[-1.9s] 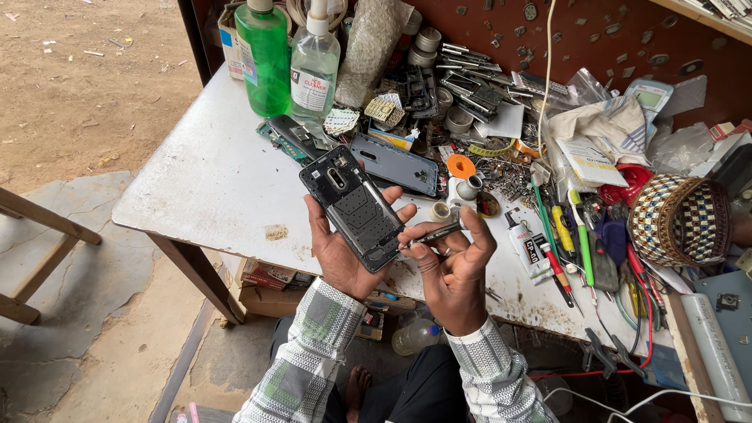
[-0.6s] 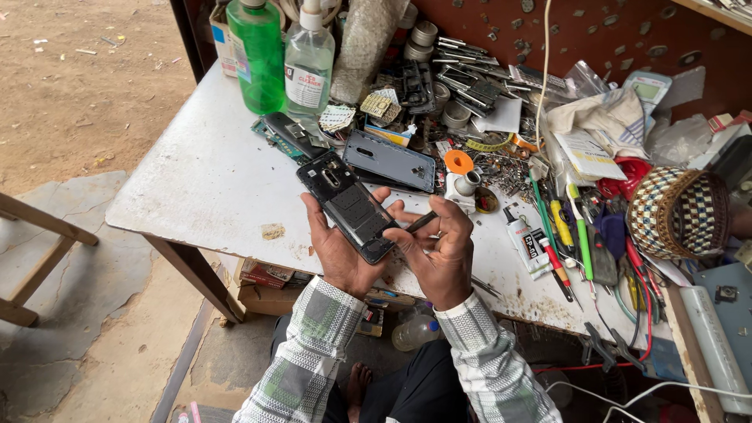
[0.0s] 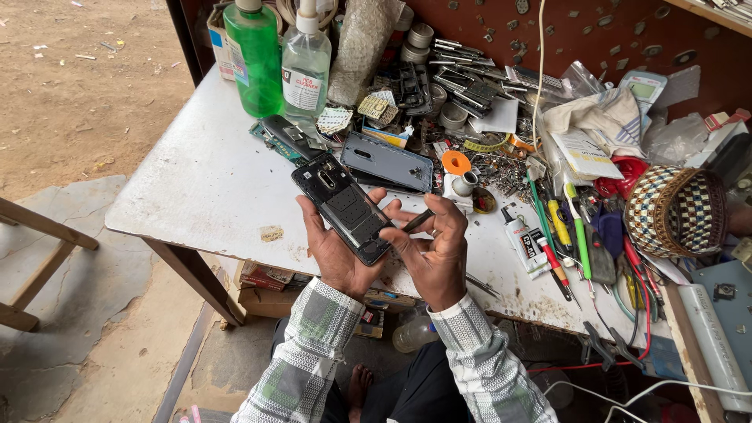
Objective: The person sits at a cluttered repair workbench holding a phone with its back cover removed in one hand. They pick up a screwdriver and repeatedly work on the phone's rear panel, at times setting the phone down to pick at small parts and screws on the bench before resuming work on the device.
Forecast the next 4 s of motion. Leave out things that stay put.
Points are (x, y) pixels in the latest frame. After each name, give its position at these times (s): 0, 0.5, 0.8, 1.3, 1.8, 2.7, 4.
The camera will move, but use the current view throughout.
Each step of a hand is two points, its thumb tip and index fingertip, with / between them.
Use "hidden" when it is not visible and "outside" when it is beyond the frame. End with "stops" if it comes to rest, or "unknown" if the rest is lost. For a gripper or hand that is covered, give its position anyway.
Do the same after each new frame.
black smartphone without back cover: (344, 208) (346, 207) (346, 208) (332, 209) (323, 210) (322, 217) (315, 221)
black precision screwdriver: (412, 224) (414, 219) (411, 219) (489, 233) (519, 258) stops
silver metal tweezers: (476, 282) (476, 282) (476, 282) (476, 282) (480, 257) (550, 160) (552, 163)
left hand: (297, 202)/(362, 186) (297, 200)/(367, 189) (297, 203)/(360, 186) (281, 205)/(343, 180) (273, 206)/(335, 176) (274, 208)/(335, 175) (268, 213)/(324, 185)
right hand: (390, 233)/(430, 194) (401, 229)/(430, 186) (398, 230)/(429, 188) (486, 258)/(503, 227) (461, 283)/(464, 270) (518, 179)/(528, 170) (520, 181)/(529, 175)

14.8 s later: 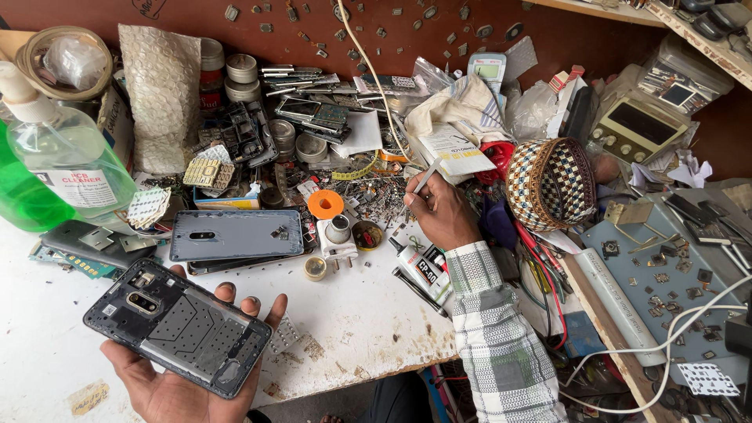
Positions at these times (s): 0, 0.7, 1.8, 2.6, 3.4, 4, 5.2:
right hand: (406, 197)/(413, 191) (406, 192)/(409, 187) (412, 187)/(417, 181) (413, 181)/(420, 174) (418, 182)/(412, 178) (396, 189)/(395, 182) (402, 191)/(406, 186)

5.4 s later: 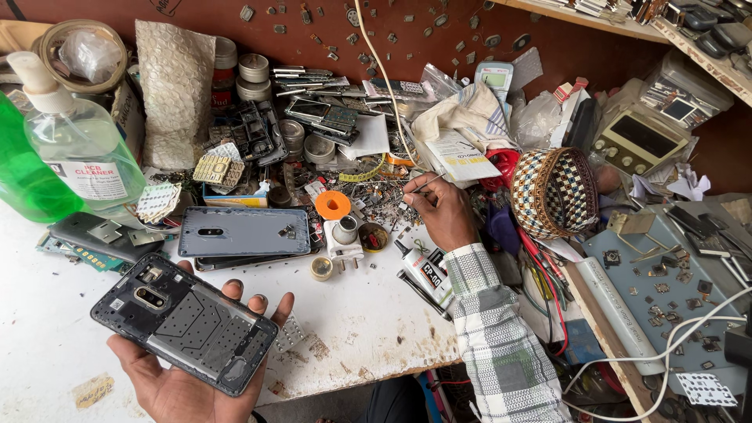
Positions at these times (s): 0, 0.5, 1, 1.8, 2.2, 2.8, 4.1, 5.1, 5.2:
black smartphone without back cover: (184, 324) (184, 324) (184, 324) (193, 314) (199, 308) (230, 301) (233, 297) stops
black precision screwdriver: (425, 295) (425, 295) (425, 295) (425, 295) (425, 295) (425, 295) (425, 295) (425, 295) (416, 262)
silver metal tweezers: (421, 187) (423, 185) (420, 186) (403, 261) (421, 317) outside (321, 395) outside outside
left hand: (110, 341)/(181, 274) (112, 339)/(183, 275) (110, 339)/(182, 274) (115, 332)/(192, 263) (122, 325)/(201, 259) (150, 304)/(231, 246) (158, 305)/(236, 249) (157, 301)/(244, 247) (160, 299)/(244, 246)
right hand: (406, 196)/(411, 192) (406, 194)/(410, 189) (404, 196)/(408, 191) (397, 253)/(404, 248) (404, 274)/(406, 264) (402, 358)/(403, 338) (360, 281)/(357, 269) (425, 290)/(426, 264) (415, 274)/(413, 250)

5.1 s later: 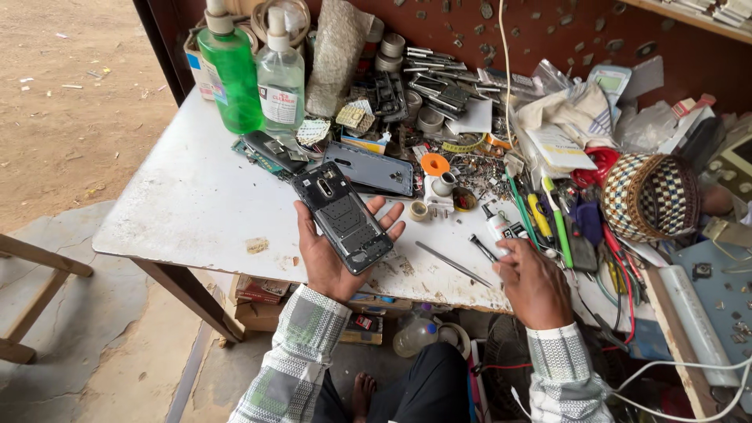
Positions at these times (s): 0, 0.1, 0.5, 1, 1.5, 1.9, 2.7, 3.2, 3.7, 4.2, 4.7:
black precision screwdriver: (485, 249) (498, 226) (421, 215) (416, 213) (411, 214) (406, 215) (406, 213) (402, 212) (402, 215) (398, 215) (480, 222)
left hand: (292, 207)/(356, 185) (294, 206)/(358, 184) (295, 205)/(356, 185) (299, 207)/(354, 189) (298, 205)/(355, 187) (297, 203)/(357, 185) (296, 204)/(358, 188) (294, 206)/(353, 187) (295, 207)/(357, 187) (290, 207)/(346, 185) (280, 210)/(341, 186)
right hand: (496, 262)/(502, 240) (492, 242)/(495, 220) (414, 222)/(468, 182) (409, 222)/(443, 186) (400, 224)/(436, 187) (386, 225)/(430, 187) (394, 223)/(425, 188) (390, 223)/(426, 184) (389, 223)/(420, 188) (380, 226)/(406, 189) (471, 251)/(503, 208)

